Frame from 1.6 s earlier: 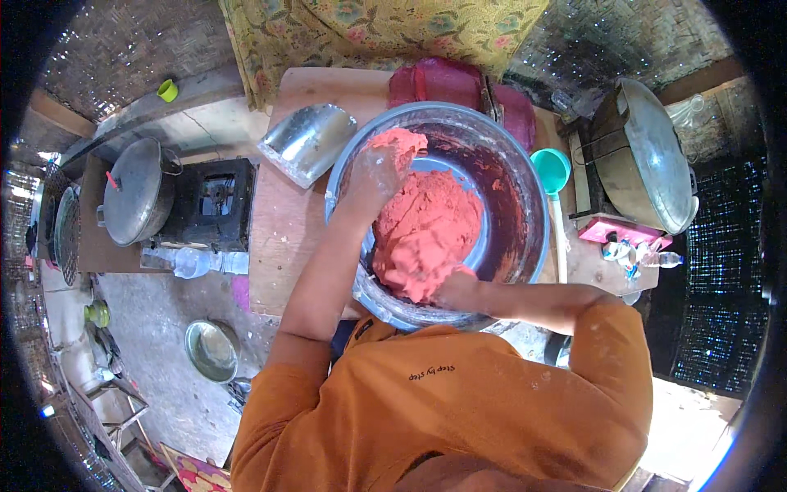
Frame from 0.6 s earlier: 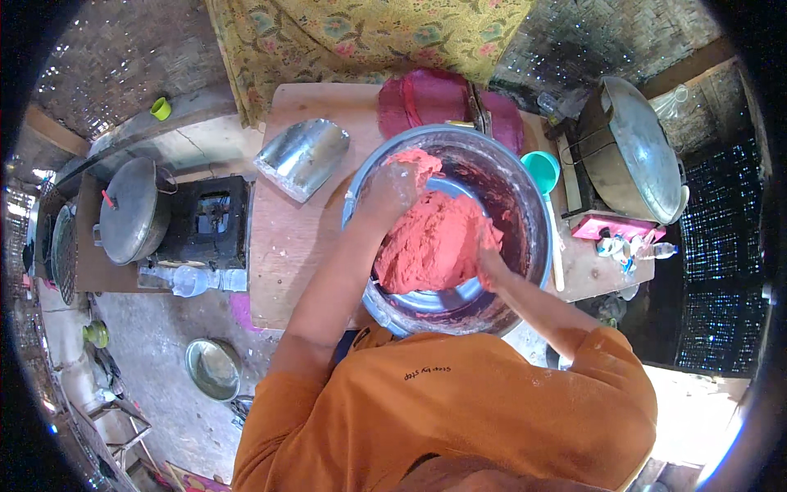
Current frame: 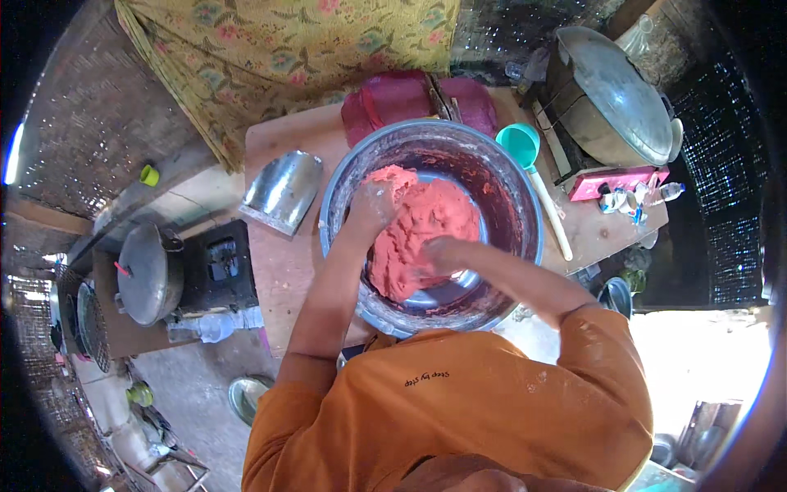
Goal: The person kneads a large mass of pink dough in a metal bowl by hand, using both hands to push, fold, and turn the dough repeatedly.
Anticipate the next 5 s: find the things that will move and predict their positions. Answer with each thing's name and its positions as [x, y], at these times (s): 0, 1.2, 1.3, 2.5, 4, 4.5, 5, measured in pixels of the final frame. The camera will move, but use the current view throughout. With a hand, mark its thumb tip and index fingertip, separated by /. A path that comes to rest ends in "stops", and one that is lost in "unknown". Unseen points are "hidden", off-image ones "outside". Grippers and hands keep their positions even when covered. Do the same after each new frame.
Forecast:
pink dough: [424, 236] [420, 240] [421, 242] [427, 237] [448, 269] [455, 274] [461, 278]
left hand: [400, 192]/[392, 185] [397, 166]/[400, 159] [396, 165]/[400, 158] [390, 181]/[398, 174] [423, 199]/[395, 169] [465, 258]/[425, 193] [420, 190]/[398, 157]
right hand: [419, 274]/[438, 264] [392, 203]/[392, 202] [388, 210]/[388, 207] [451, 201]/[452, 189] [548, 216]/[494, 206] [480, 209]/[449, 215] [538, 201]/[524, 160]

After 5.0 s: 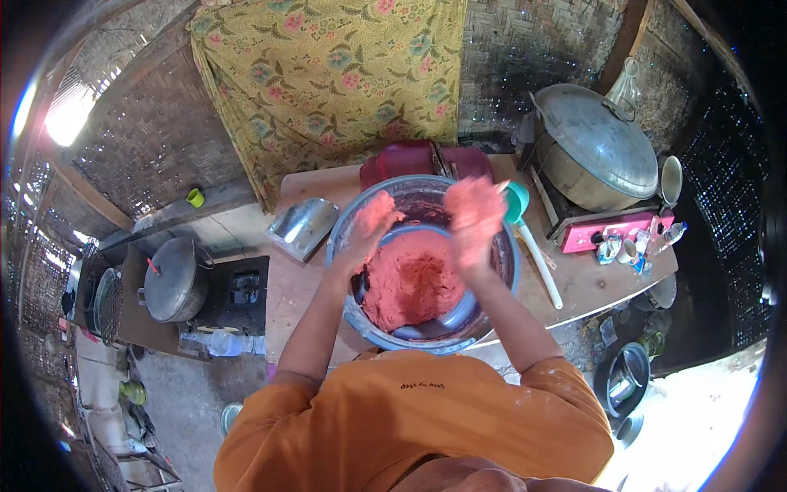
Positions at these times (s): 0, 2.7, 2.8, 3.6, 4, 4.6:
pink dough: [413, 283] [398, 279] [400, 278] [409, 283] [410, 281] [404, 287]
left hand: [393, 219]/[386, 199] [440, 250]/[445, 241] [439, 252]/[444, 243] [422, 266]/[418, 257] [435, 283]/[433, 271] [415, 277]/[409, 235]
right hand: [476, 218]/[468, 189] [471, 232]/[435, 227] [472, 234]/[439, 229] [431, 263]/[426, 254] [425, 262]/[423, 232] [443, 222]/[445, 207]

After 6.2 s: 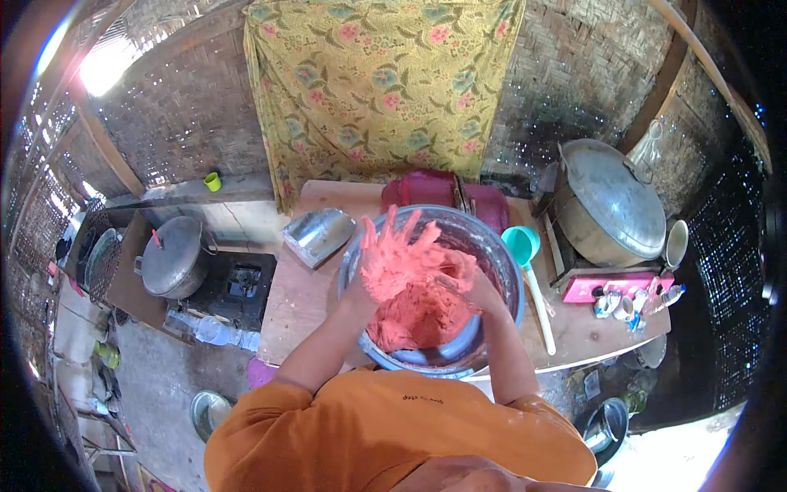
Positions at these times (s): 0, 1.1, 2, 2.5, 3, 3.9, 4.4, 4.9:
left hand: [368, 224]/[404, 207] [382, 228]/[396, 200] [438, 268]/[439, 242] [446, 264]/[437, 236] [433, 275]/[444, 260] [421, 279]/[429, 272] [432, 281]/[444, 279] [429, 285]/[423, 258]
right hand: [435, 281]/[434, 258] [431, 276]/[422, 266] [440, 260]/[493, 225] [429, 284]/[439, 245] [439, 289]/[431, 258] [505, 277]/[473, 233] [520, 266]/[494, 226] [436, 290]/[435, 276]

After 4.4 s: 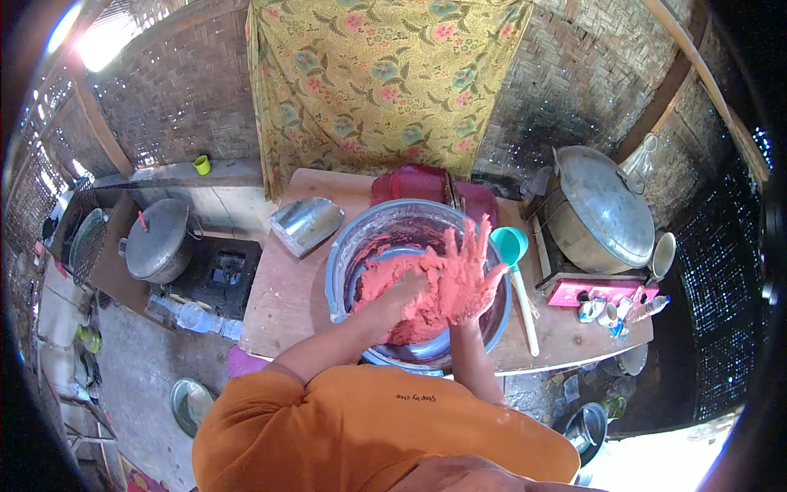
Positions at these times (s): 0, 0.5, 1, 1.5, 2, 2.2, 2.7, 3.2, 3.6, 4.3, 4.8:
left hand: [421, 276]/[431, 275] [416, 280]/[412, 253] [420, 296]/[419, 259] [398, 261]/[408, 230] [389, 226]/[430, 223] [392, 231]/[444, 231] [387, 234]/[407, 213] [378, 218]/[382, 200] [407, 230]/[405, 205] [439, 259]/[400, 200] [394, 303]/[392, 272]
right hand: [514, 267]/[488, 224] [425, 285]/[425, 271] [422, 280]/[420, 276] [458, 251]/[461, 251] [430, 275]/[424, 259] [437, 279]/[432, 270] [450, 263]/[447, 259] [402, 286]/[399, 271] [439, 258]/[416, 257] [486, 273]/[438, 259] [452, 267]/[419, 270]

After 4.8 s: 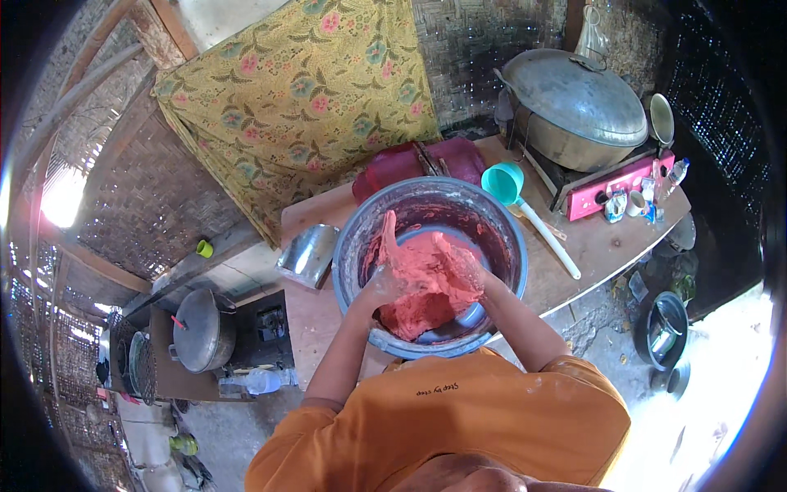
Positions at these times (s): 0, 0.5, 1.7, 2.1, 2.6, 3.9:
thin wooden spatula: [551, 230] [551, 230] [551, 230] [551, 230] [540, 213] [439, 210]
left hand: [413, 293]/[401, 263] [382, 239]/[380, 223] [423, 268]/[425, 244] [435, 283]/[438, 257] [421, 264]/[428, 240] [282, 242]/[297, 220]
right hand: [443, 236]/[417, 253] [432, 262]/[436, 243] [520, 219]/[493, 208] [548, 211]/[546, 210] [532, 214]/[534, 213] [442, 213]/[443, 212]

